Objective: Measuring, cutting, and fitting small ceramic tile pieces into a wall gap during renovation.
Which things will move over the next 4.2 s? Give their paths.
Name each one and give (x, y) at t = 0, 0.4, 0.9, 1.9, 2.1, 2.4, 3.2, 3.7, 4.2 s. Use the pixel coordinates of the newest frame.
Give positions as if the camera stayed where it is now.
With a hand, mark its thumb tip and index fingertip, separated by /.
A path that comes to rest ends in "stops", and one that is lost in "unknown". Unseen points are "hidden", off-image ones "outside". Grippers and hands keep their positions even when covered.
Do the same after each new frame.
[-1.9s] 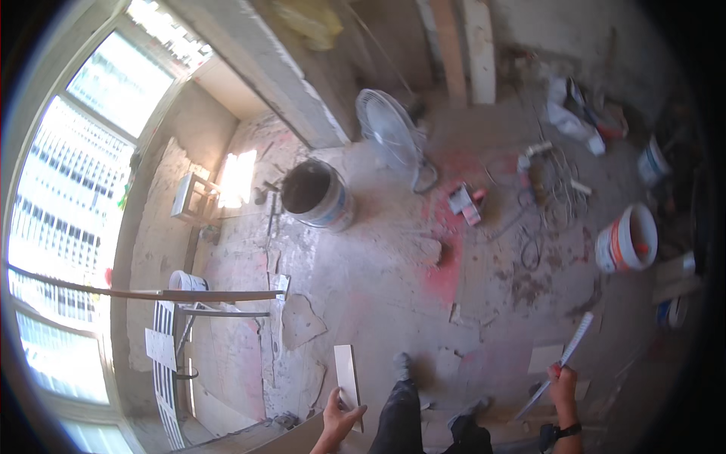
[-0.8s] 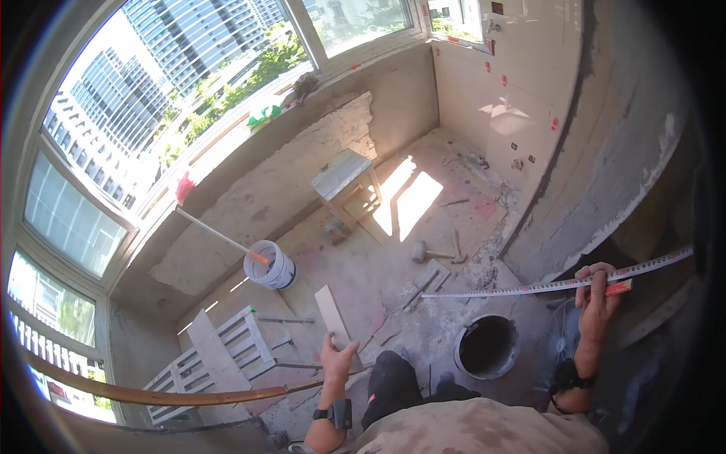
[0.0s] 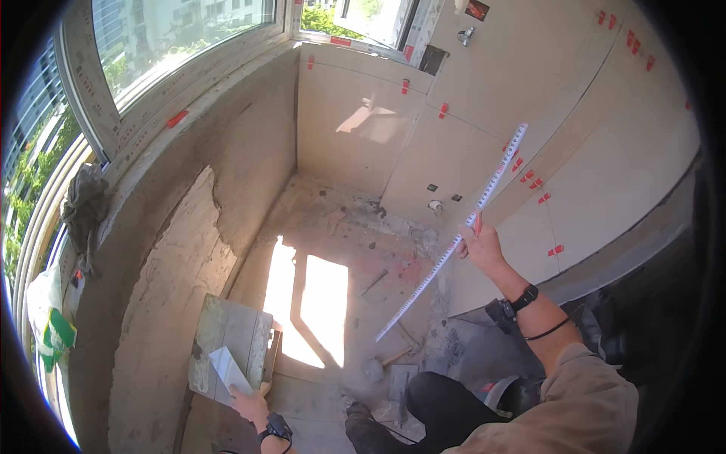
white measuring tape strip: (463, 236) (419, 169) (417, 117) (433, 117) (435, 117) (426, 117) (208, 335) (300, 443) (299, 445)
red pencil: (476, 226) (429, 151) (427, 102) (447, 96) (449, 98) (426, 123) (230, 347) (244, 352) (245, 364)
left hand: (254, 391)/(230, 384) (258, 373)/(244, 380) (275, 318)/(264, 326) (280, 326)/(273, 330) (281, 327)/(275, 331) (287, 352)/(281, 354) (250, 391)/(241, 385) (283, 428)/(283, 425) (274, 414)/(272, 411)
right hand: (461, 222)/(462, 232) (423, 156)/(423, 162) (416, 111)/(418, 115) (432, 107)/(436, 109) (432, 110)/(437, 111) (428, 104)/(435, 102) (221, 363)/(231, 370) (245, 364)/(250, 354) (247, 377)/(248, 363)

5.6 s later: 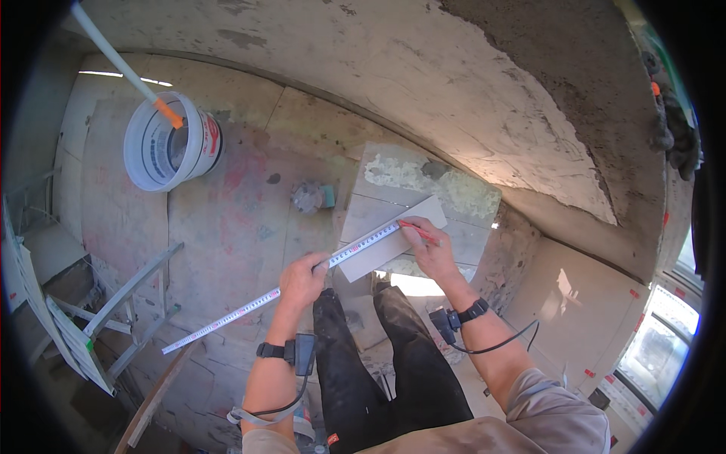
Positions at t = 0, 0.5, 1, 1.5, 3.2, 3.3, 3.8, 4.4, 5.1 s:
narrow beige ceramic tile piece: (390, 239) (390, 239) (390, 239) (390, 239) (390, 239) (390, 239) (400, 235) (224, 366) outside
white measuring tape strip: (284, 289) (284, 290) (285, 289) (289, 297) (324, 231) (328, 221) (191, 362) (139, 375) hidden
left hand: (325, 261)/(327, 256) (324, 262)/(327, 256) (324, 263)/(327, 256) (329, 270)/(331, 262) (404, 177)/(412, 165) (421, 179)/(429, 167) (198, 309)/(194, 293) (141, 379)/(129, 374) outside
right hand: (406, 227)/(404, 221) (404, 225)/(402, 219) (405, 225)/(403, 219) (409, 230)/(406, 227) (448, 244)/(459, 229) (427, 252)/(433, 232) (397, 247)/(383, 220) (260, 389)/(203, 352) outside

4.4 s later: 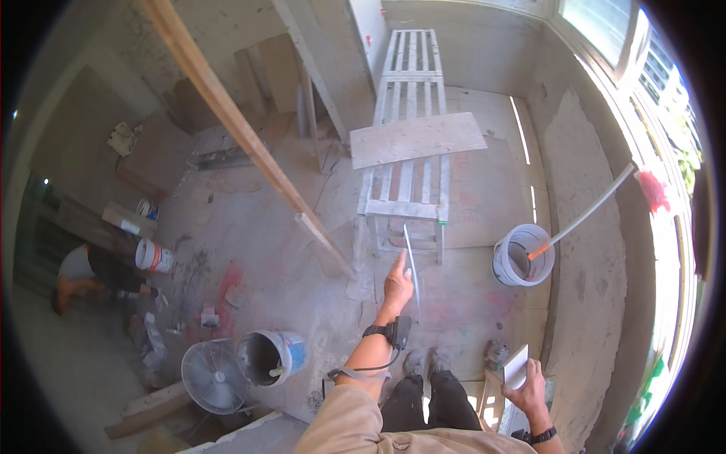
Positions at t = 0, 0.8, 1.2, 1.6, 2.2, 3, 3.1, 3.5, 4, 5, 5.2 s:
narrow beige ceramic tile piece: (516, 367) (239, 270) (171, 227) (174, 200) (184, 179) (214, 172) (214, 168) stops
tile cutter scoring carriage with blue-grip handle: hidden hidden (263, 158) (263, 158) (263, 158) (263, 158) (263, 158) (263, 160) (261, 159) (215, 159) (214, 158)
left hand: (407, 267)/(405, 253) (257, 333)/(242, 315) (175, 249)/(164, 241) (176, 214)/(168, 214) (184, 187)/(180, 189) (215, 181)/(210, 177) (215, 178)/(211, 174) stops
right hand: (505, 385)/(526, 358) (253, 323)/(244, 313) (238, 186)/(244, 181) (225, 162)/(230, 160) (241, 150)/(244, 151) (239, 144)/(242, 143) (242, 143)/(245, 142) (255, 152)/(259, 149) (254, 151)/(258, 149) (217, 154)/(217, 152) (217, 154)/(216, 152)

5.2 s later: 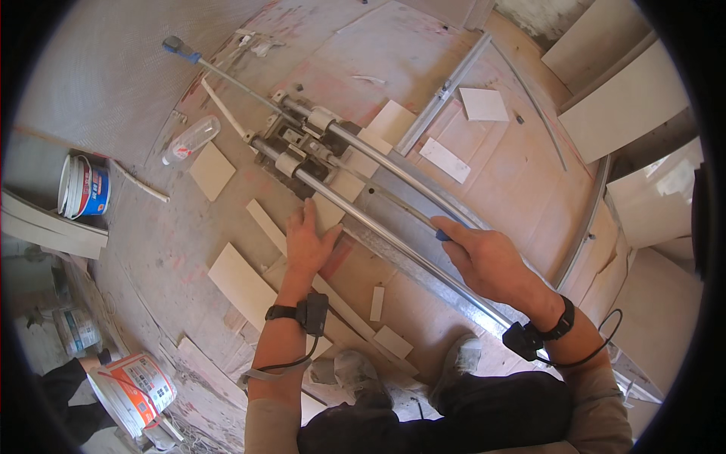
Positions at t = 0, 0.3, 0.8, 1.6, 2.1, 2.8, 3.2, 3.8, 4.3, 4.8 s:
narrow beige ceramic tile piece: (346, 184) (346, 184) (343, 188) (342, 193) (347, 183) (351, 189) (352, 190) (351, 187) (350, 190) (347, 209)
tile cutter scoring carriage with blue-grip handle: (382, 193) (384, 194) (406, 208) (419, 223) (379, 192) (491, 278) stops
tile cutter breaker lever with blue grip: (228, 77) (228, 77) (228, 77) (228, 77) (228, 77) (228, 77) (231, 66) (293, 56) (269, 53) (214, 71)
left hand: (337, 225)/(308, 196) (337, 225)/(308, 196) (336, 226)/(307, 196) (336, 226)/(308, 198) (338, 224)/(308, 194) (346, 227)/(316, 197) (348, 226)/(320, 197) (347, 227)/(318, 198) (347, 227)/(320, 198) (348, 242)/(322, 212)
right hand: (449, 246)/(438, 218) (452, 248)/(441, 221) (469, 263)/(459, 236) (477, 276)/(469, 248) (439, 239)/(430, 211) (341, 119)/(344, 92) (228, 83)/(246, 75) (277, 79)/(284, 85) (263, 77)/(273, 81) (337, 115)/(342, 110)

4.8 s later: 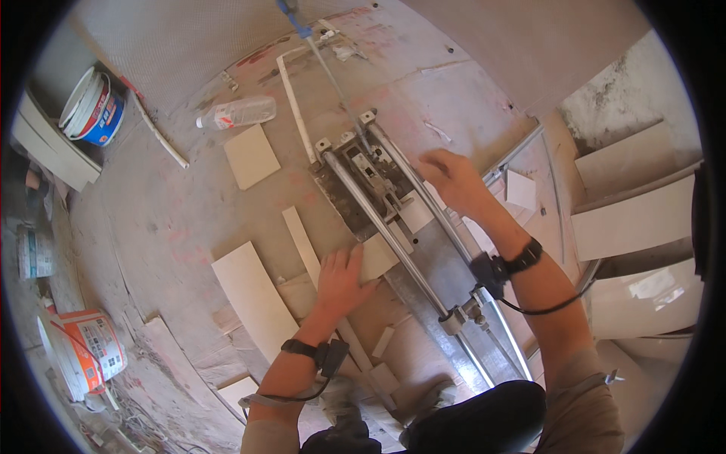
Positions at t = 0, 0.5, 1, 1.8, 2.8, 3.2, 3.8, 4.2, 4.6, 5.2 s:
narrow beige ceramic tile piece: (383, 247) (305, 385) hidden hidden hidden hidden hidden hidden hidden hidden
left hand: (373, 278)/(360, 243) (323, 424)/(259, 380) unknown
right hand: (422, 165)/(422, 159) (551, 363)/(543, 362) unknown

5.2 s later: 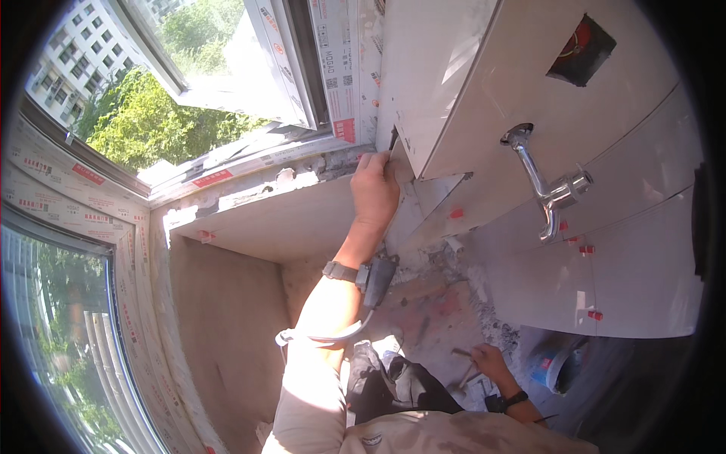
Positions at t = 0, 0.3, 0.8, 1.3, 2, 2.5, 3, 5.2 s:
narrow beige ceramic tile piece: (400, 176) (395, 178) (398, 150) (401, 117) (402, 114) (408, 122) (411, 119) (311, 189)
left hand: (390, 161)/(389, 154) (386, 158)/(385, 153) (383, 144)/(372, 144) (382, 126)/(370, 123) (386, 122)/(373, 115) (391, 124)/(379, 115) (398, 126)/(379, 114) (306, 196)/(295, 183)
right hand: (475, 348)/(473, 355) (459, 340)/(457, 340) (459, 233)/(464, 229) (428, 196)/(446, 194) (423, 205)/(440, 201) (399, 164)/(416, 141) (396, 166)/(416, 139) (435, 333)/(438, 333)

